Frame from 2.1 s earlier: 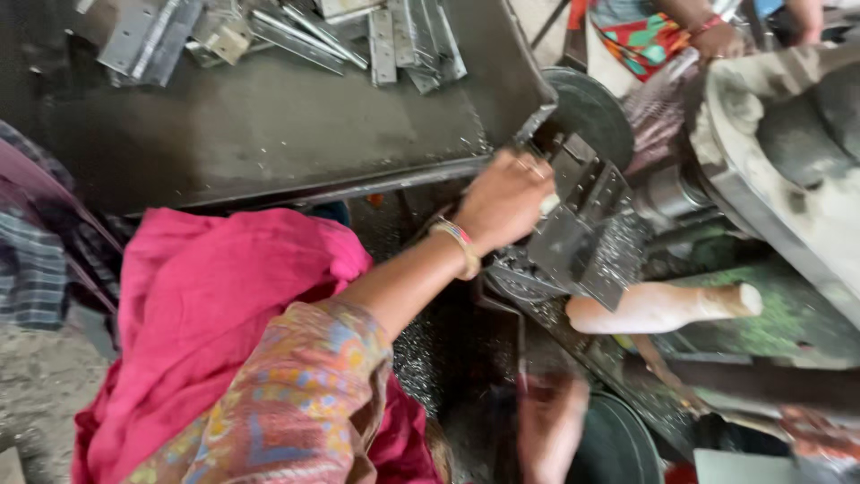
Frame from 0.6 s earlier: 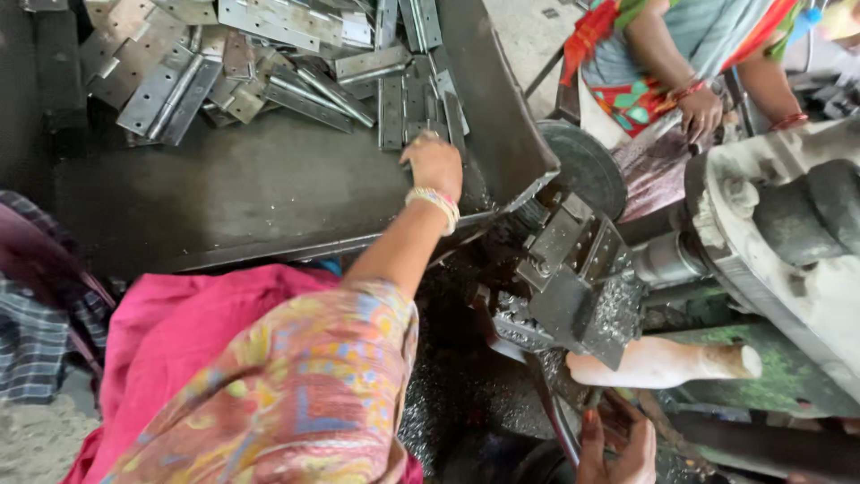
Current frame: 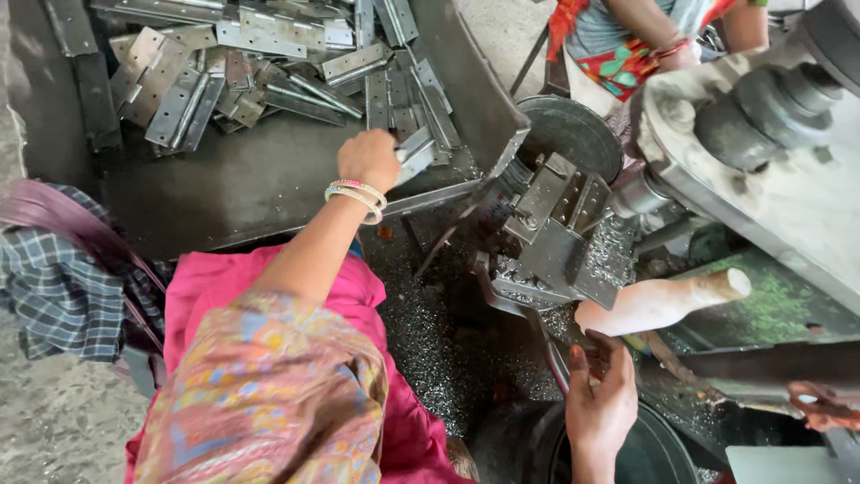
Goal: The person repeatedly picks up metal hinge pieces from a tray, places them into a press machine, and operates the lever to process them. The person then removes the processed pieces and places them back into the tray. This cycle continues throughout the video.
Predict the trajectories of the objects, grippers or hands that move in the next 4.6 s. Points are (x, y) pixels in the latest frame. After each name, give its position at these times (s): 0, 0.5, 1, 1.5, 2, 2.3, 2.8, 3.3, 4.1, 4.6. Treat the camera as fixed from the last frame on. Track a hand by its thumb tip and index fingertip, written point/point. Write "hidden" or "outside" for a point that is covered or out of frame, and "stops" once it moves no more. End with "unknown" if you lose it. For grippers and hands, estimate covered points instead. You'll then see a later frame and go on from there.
bent metal lever handle: (551, 352) (542, 355) (521, 376) (516, 373) (517, 372) (524, 364) (514, 376) (546, 371) (528, 363) (522, 366)
steel hinge: (586, 204) (586, 204) (586, 204) (589, 186) hidden hidden hidden hidden hidden hidden
steel hinge: (414, 152) (563, 249) (567, 240) (560, 237) (573, 222) (578, 211) (582, 200) (558, 266) (566, 233) (569, 222)
left hand: (397, 155)/(392, 153) (554, 280)/(540, 267) (546, 274)/(547, 253) (534, 275)/(535, 268) (551, 264)/(545, 253) (563, 255)/(558, 243) (568, 230)/(565, 217) (520, 282)/(545, 270) (544, 272)/(539, 255) (556, 262)/(548, 247)
right hand: (575, 348)/(595, 334) (554, 366)/(578, 347) (510, 395)/(527, 400) (499, 390)/(509, 402) (500, 388)/(515, 399) (524, 402)/(518, 400) (504, 394)/(516, 391) (579, 359)/(609, 345) (532, 384)/(551, 380) (518, 389)/(529, 389)

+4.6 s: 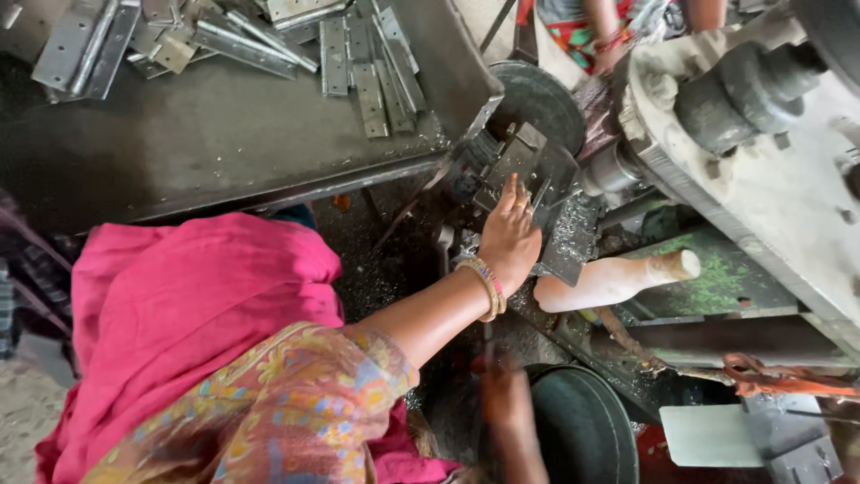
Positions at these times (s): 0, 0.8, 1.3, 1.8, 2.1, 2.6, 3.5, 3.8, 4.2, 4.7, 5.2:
bent metal lever handle: (488, 339) (501, 335) (503, 341) (503, 341) (503, 341) (503, 341) (505, 331) (480, 340) stops
steel hinge: (540, 198) (552, 178) (551, 177) (551, 177) (551, 177) (551, 177) (551, 177) (560, 162) hidden hidden hidden
steel hinge: (371, 100) (371, 100) (371, 100) (372, 90) (409, 92) (537, 325) (533, 226) (533, 212) (538, 194) (549, 185) (554, 177)
left hand: (525, 237)/(516, 222) (526, 218)/(517, 204) (490, 164)/(490, 159) (362, 113)/(357, 100) (411, 131)/(400, 112) (545, 331)/(541, 324) (500, 261)/(503, 240) (500, 249)/(500, 240) (524, 230)/(510, 222) (534, 220)/(533, 198) (542, 194)/(551, 156)
right hand: (482, 359)/(491, 358) (493, 367)/(504, 372) (517, 355)/(543, 337) (537, 348)/(560, 330) (533, 341)/(558, 322) (531, 345)/(540, 322) (505, 348)/(522, 321) (462, 358)/(474, 362) (471, 361)/(481, 360) (461, 362)/(474, 361) (463, 364)/(477, 349)

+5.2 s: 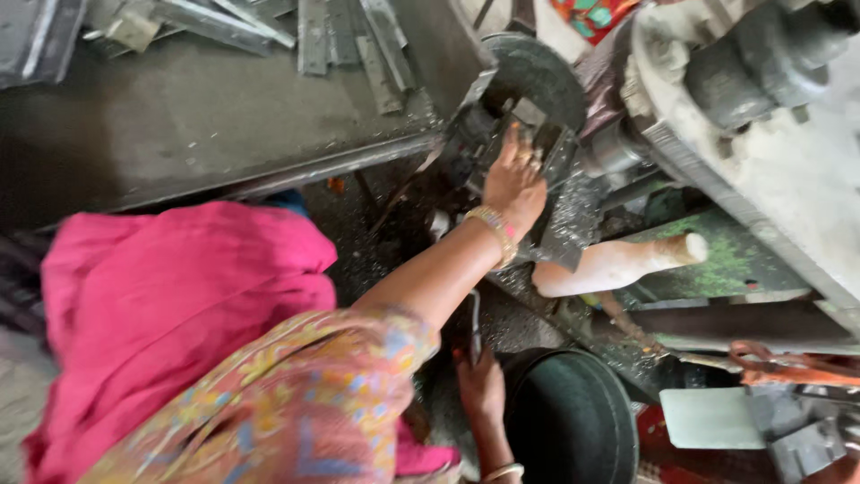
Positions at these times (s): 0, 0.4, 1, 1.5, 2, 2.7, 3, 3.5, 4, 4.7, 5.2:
bent metal lever handle: (474, 329) (511, 334) (507, 340) (480, 326) (486, 324) (479, 328) (502, 318) (502, 318) (502, 318) (495, 317) (489, 316)
steel hinge: (552, 157) (527, 223) (519, 219) (526, 198) (536, 178) (555, 156) (549, 155) (549, 155) (549, 155) (549, 155) (561, 138)
steel hinge: (380, 75) (380, 75) (380, 75) (380, 75) (380, 75) (380, 75) (380, 75) (377, 52) (397, 81) (525, 201) (535, 182)
left hand: (539, 176)/(549, 135) (488, 245)/(507, 228) (517, 258)/(509, 216) (494, 241)/(493, 228) (509, 226)/(503, 216) (532, 189)/(536, 165) (495, 166)/(499, 164) (393, 62)/(382, 48) (382, 67)/(363, 51) (494, 233)/(494, 218) (504, 224)/(502, 205)
right hand: (460, 351)/(475, 335) (537, 321)/(562, 301) (528, 322)/(535, 309) (462, 349)/(478, 347) (478, 346)/(487, 340) (469, 350)/(482, 345) (518, 341)/(520, 329) (561, 325)/(578, 311) (532, 321)/(549, 303) (492, 341)/(516, 330) (499, 348)/(496, 340)

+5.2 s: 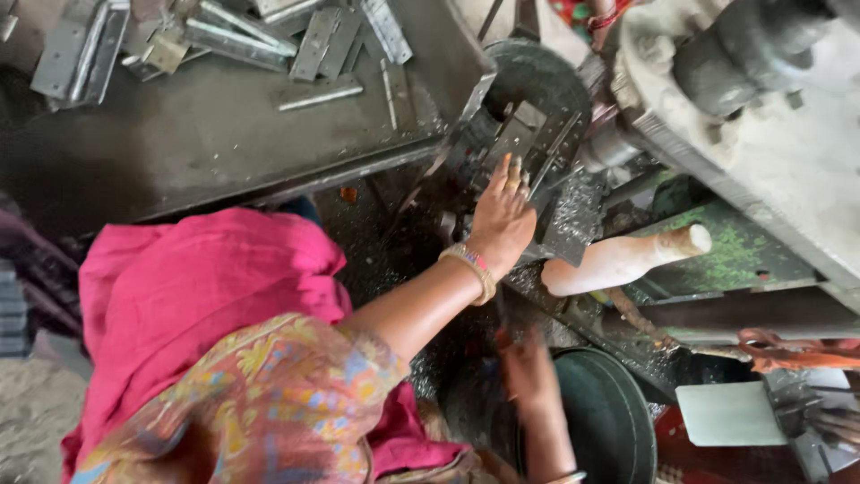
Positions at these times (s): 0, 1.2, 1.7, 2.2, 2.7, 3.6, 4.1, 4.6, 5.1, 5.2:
bent metal lever handle: (501, 316) (493, 323) (507, 318) (531, 335) (531, 335) (496, 334) (496, 319) (505, 320) (504, 317) (491, 325)
steel hinge: (539, 181) (553, 153) (542, 166) (573, 196) (542, 210) (538, 199) (532, 195) (544, 176) (548, 166) (550, 167)
left hand: (512, 225)/(510, 206) (529, 179)/(528, 168) (532, 205)/(518, 189) (572, 215)/(577, 200) (520, 215)/(526, 188) (524, 229)/(519, 210) (499, 233)/(501, 216) (526, 219)/(515, 216) (521, 213)/(522, 203) (526, 212)/(526, 202)
right hand: (512, 349)/(509, 341) (481, 353)/(497, 351) (524, 325)/(544, 313) (567, 305)/(582, 290) (552, 312)/(564, 298) (483, 350)/(492, 349) (490, 349)/(495, 357) (501, 349)/(501, 354) (502, 349)/(497, 353) (490, 352)/(486, 353)

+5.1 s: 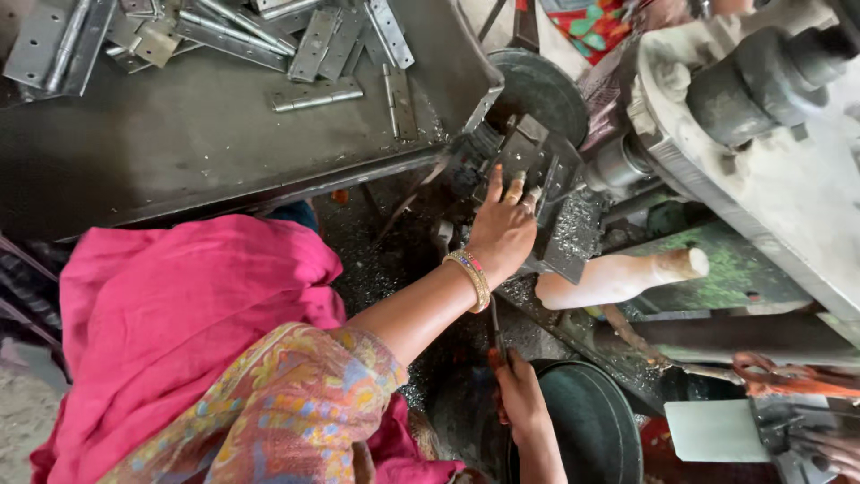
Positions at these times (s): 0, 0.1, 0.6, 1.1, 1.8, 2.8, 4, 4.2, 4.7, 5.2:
bent metal lever handle: (496, 329) (483, 337) (483, 339) (510, 342) (510, 342) (510, 342) (510, 334) (505, 327) (496, 328) (485, 345)
steel hinge: (548, 181) (550, 182) (561, 168) (555, 170) (555, 170) (555, 170) (555, 170) (555, 170) (564, 151) hidden
steel hinge: (316, 94) (316, 94) (316, 94) (316, 94) (319, 97) (332, 118) (525, 219) (531, 212) (538, 198) (551, 180)
left hand: (518, 227)/(520, 216) (523, 226)/(523, 215) (544, 195)/(537, 178) (355, 114)/(351, 120) (308, 102)/(306, 91) (331, 116)/(334, 110) (508, 261)/(514, 239) (501, 245)/(502, 238) (504, 240)/(501, 228) (527, 224)/(524, 205)
right hand: (492, 360)/(486, 363) (480, 362)/(475, 363) (472, 362)/(479, 373) (545, 348)/(555, 337) (552, 338)/(561, 328) (546, 331)/(553, 323) (519, 337)/(543, 320) (507, 359)/(519, 338) (492, 362)/(492, 369) (483, 358)/(483, 365)

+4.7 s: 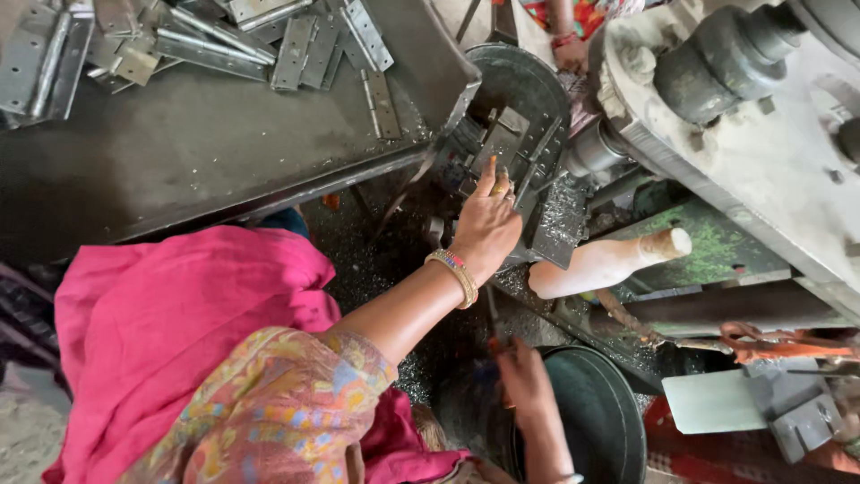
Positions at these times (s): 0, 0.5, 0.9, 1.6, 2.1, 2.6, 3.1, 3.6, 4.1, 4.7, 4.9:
bent metal lever handle: (493, 320) (483, 337) (479, 338) (490, 318) (515, 342) (505, 328) (481, 330) (484, 329) (482, 331) (485, 329) (479, 335)
steel hinge: (521, 188) (534, 172) (537, 166) (538, 165) (555, 217) (520, 220) (512, 201) (522, 204) (523, 184) (534, 169) (533, 167)
left hand: (494, 233)/(491, 221) (515, 215)/(511, 197) (512, 225)/(509, 211) (517, 200)/(516, 180) (565, 236)/(569, 217) (499, 263)/(487, 256) (501, 237)/(497, 207) (491, 236)/(493, 219) (500, 217)/(504, 199) (506, 205)/(511, 190) (498, 216)/(505, 202)
right hand: (492, 354)/(493, 361) (483, 350)/(483, 357) (475, 354)/(474, 353) (507, 348)/(518, 336) (540, 317)/(552, 306) (520, 324)/(532, 310) (468, 348)/(474, 355) (471, 351)/(475, 353) (468, 357)/(474, 355) (484, 350)/(488, 347) (465, 357)/(471, 351)

